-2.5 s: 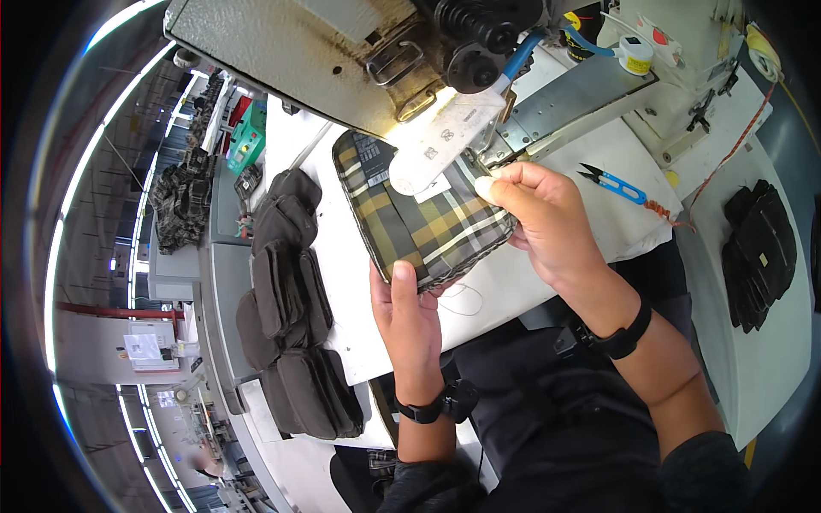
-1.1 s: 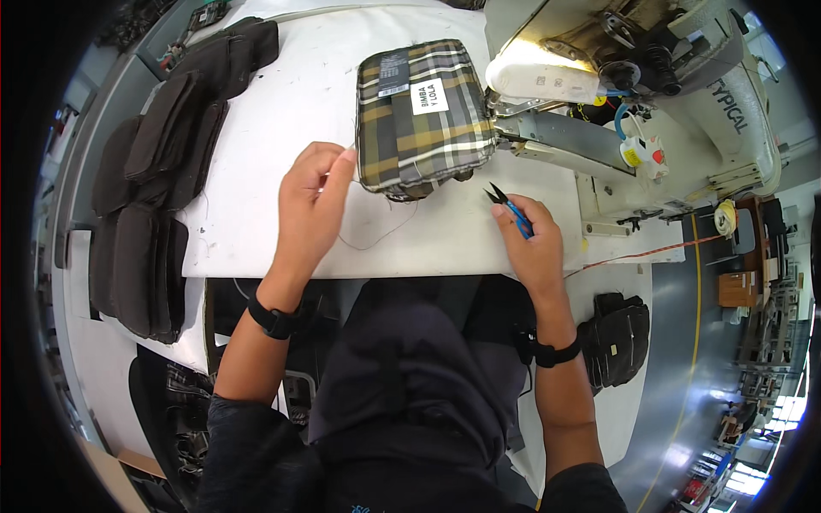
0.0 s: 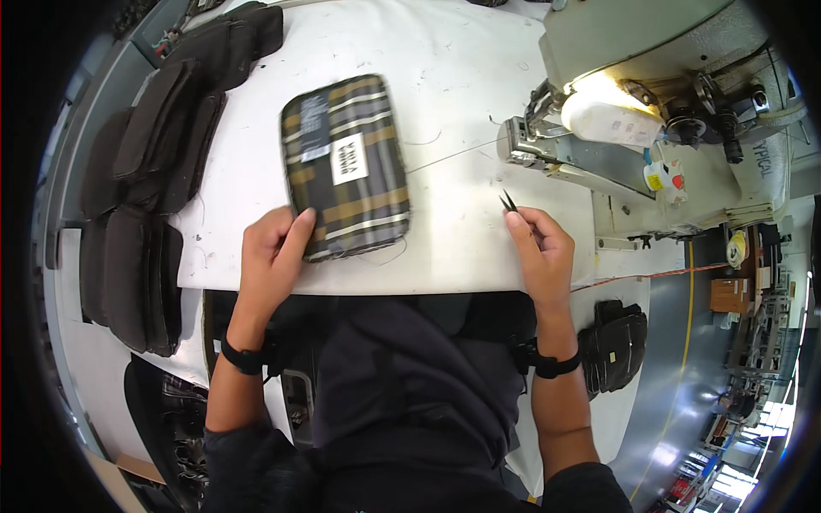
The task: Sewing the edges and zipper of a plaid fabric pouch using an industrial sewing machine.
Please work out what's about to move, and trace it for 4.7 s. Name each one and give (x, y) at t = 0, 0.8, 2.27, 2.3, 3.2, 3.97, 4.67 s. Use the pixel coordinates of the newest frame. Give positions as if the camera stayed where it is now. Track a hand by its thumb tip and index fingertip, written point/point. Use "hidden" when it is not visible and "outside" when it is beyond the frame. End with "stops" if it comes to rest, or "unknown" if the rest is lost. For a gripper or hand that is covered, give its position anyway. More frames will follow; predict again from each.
blue thread snips: (517, 217) (519, 216) (549, 206) (536, 206) (560, 190) (559, 177) (560, 205)
dark zippered fabric loop with plaid lining: hidden hidden hidden hidden (205, 478) (210, 505) (454, 419)
left hand: (313, 213)/(291, 246) (310, 230)/(287, 259) (162, 419)/(158, 421) (172, 425)/(168, 429) (183, 467)/(177, 463) (177, 479)/(174, 481) (419, 510)/(421, 494)
right hand: (507, 217)/(507, 215) (499, 216)/(510, 211) (536, 197)/(545, 190) (536, 199)/(546, 191) (556, 185)/(558, 171) (570, 181)/(573, 166) outside/(468, 490)

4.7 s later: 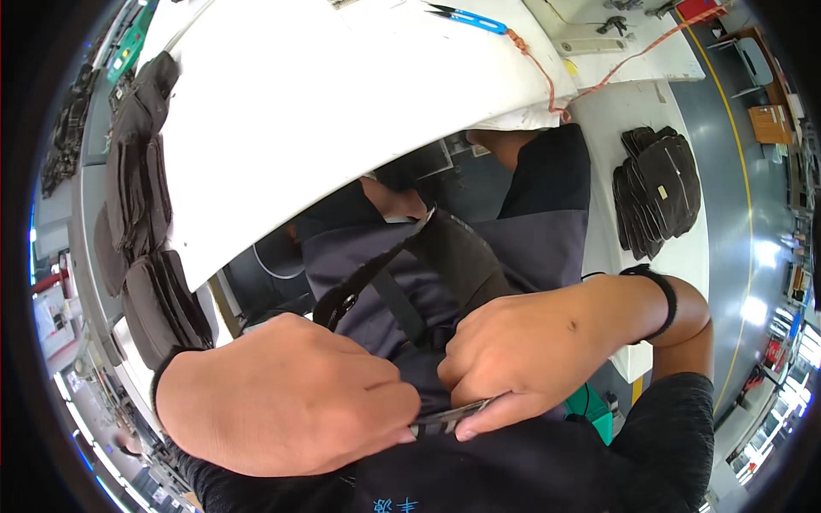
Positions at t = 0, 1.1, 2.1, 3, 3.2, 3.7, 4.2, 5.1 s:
dark zippered fabric loop with plaid lining: (417, 308) (301, 121) (306, 127) (306, 127) (306, 127) (306, 127) (306, 127) (289, 117)
plaid fabric panel with dark reverse side: (668, 183) hidden (669, 178) (643, 166) (450, 288) (281, 159) (302, 170) (302, 186)
left hand: (391, 438)/(384, 415) (237, 208)/(228, 165) (202, 208)/(210, 203) (186, 252)/(192, 244) (364, 328)/(322, 251) (248, 125)/(245, 114) (279, 132)/(283, 125) (272, 147)/(265, 141)
right hand: (479, 441)/(485, 403) (494, 133)/(466, 97) (648, 208)/(665, 185) (672, 191)/(667, 185) (524, 284)/(507, 269) (305, 125)/(310, 118) (321, 107)/(335, 97) (324, 125)/(337, 113)

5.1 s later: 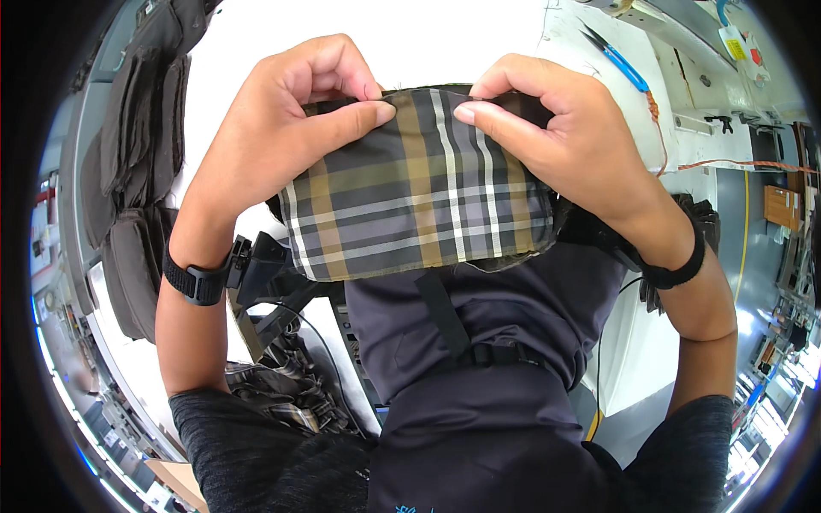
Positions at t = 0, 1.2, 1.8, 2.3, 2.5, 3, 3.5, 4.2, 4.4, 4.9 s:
dark zippered fabric loop with plaid lining: (443, 92) (511, 246) (505, 229) (512, 215) (515, 216) (512, 233) (516, 236) (518, 239) (515, 243) (503, 249)
plaid fabric panel with dark reverse side: (417, 186) (425, 184) (425, 197) (433, 200) (435, 203) (435, 212) (441, 215) (442, 224) (439, 228) (437, 216)
left hand: (378, 116)/(370, 104) (362, 113)/(361, 102) (360, 149)/(379, 114) (354, 175)/(391, 122) (351, 176)/(390, 127) (365, 161)/(389, 123) (368, 170)/(386, 137) (369, 179)/(390, 141) (369, 182)/(389, 145) (374, 162)/(389, 133)
right hand: (473, 119)/(484, 108) (513, 118)/(524, 116) (526, 154)/(536, 133) (542, 183)/(546, 161) (544, 183)/(550, 166) (538, 165)/(549, 160) (541, 172)/(552, 167) (541, 183)/(555, 177) (541, 190)/(555, 180) (544, 167)/(557, 162)

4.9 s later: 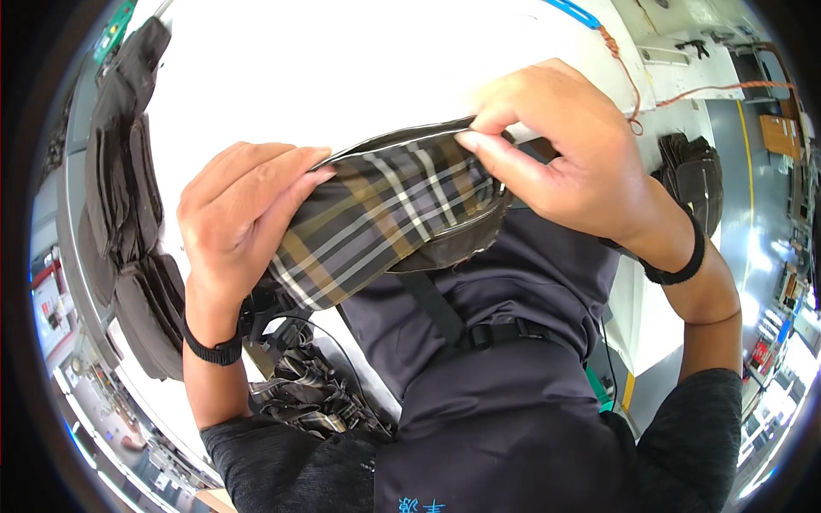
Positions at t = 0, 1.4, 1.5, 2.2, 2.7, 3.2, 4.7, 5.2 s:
dark zippered fabric loop with plaid lining: (443, 240) (341, 142) (329, 122) (417, 68) (423, 38) (459, 62) (434, 17) (441, 26)
plaid fabric panel with dark reverse side: (378, 215) (376, 20) (371, 5) outside outside outside outside outside
left hand: (314, 176)/(316, 146) outside outside (390, 34)/outside outside (423, 25)/outside outside outside
right hand: (488, 138)/(496, 130) outside outside outside (436, 4)/outside (481, 54)/(442, 10) (502, 74)/(461, 38) (506, 64)/(459, 39)

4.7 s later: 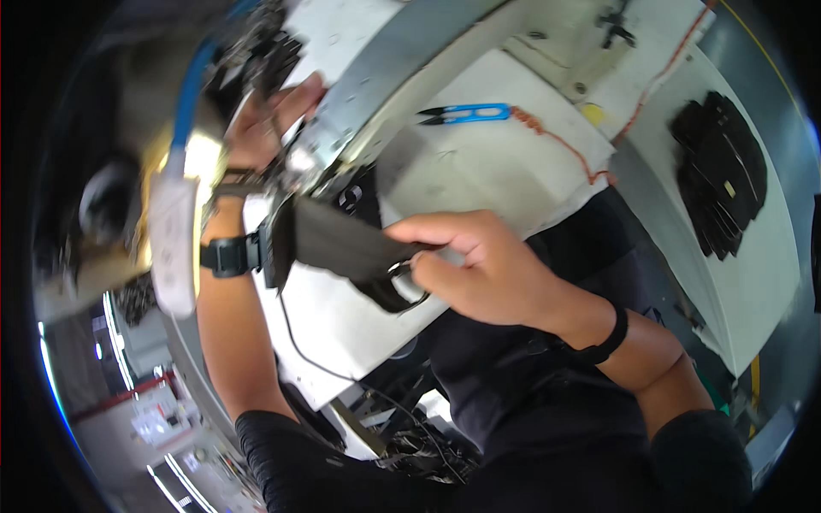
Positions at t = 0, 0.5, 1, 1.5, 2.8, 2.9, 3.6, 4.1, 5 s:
dark zippered fabric loop with plaid lining: (353, 250) (360, 256) (349, 260) (361, 278) (349, 284) (350, 284) (355, 247) (353, 266) (376, 296)
plaid fabric panel with dark reverse side: (280, 244) (272, 260) (290, 248) (288, 241) (272, 213) (267, 206) (282, 233) (306, 246) (336, 237)
left hand: (313, 80)/(318, 108) (264, 112)/(264, 151) (240, 207)/(237, 195) (287, 216)/(274, 221) (297, 232)/(292, 214) (298, 232)/(295, 216) (345, 256)/(320, 233) (268, 210)/(256, 195) (310, 218)/(297, 245)
right hand: (415, 263)/(383, 242) (416, 250)/(380, 247) (358, 252)/(353, 231) (328, 245)/(311, 218) (319, 223)/(321, 220) (318, 223)/(320, 220) (361, 243)/(338, 215) (384, 253)/(359, 219) (391, 246)/(370, 216)

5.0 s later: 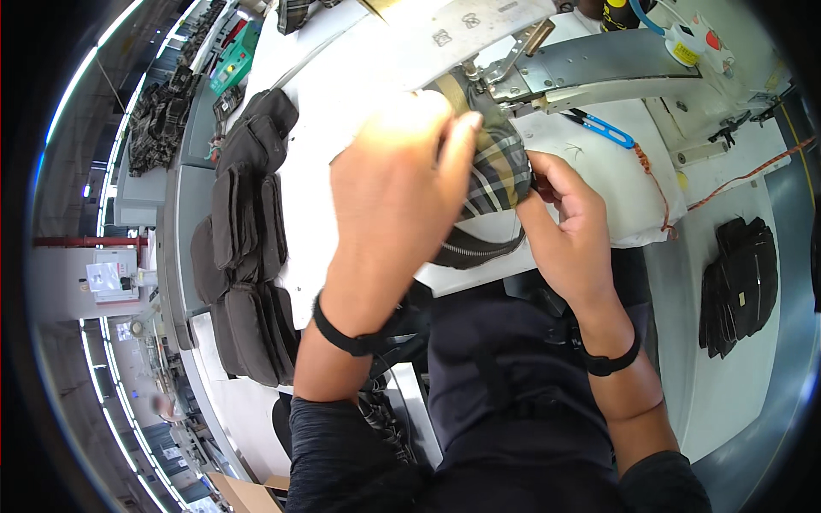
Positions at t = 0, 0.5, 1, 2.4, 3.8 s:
dark zippered fabric loop with plaid lining: (482, 224) (483, 224) (495, 217) (452, 210) (502, 236)
plaid fabric panel with dark reverse side: (477, 154) (434, 162) (442, 130) (446, 115) (444, 141)
left hand: (472, 123)/(442, 138) (379, 153)/(333, 119) (463, 176)/(484, 150) (412, 135)/(439, 128) (477, 201)/(489, 169)
right hand: (515, 189)/(507, 157) (507, 183)/(490, 160) (496, 195)/(484, 157) (490, 196)/(478, 167) (504, 191)/(485, 161)

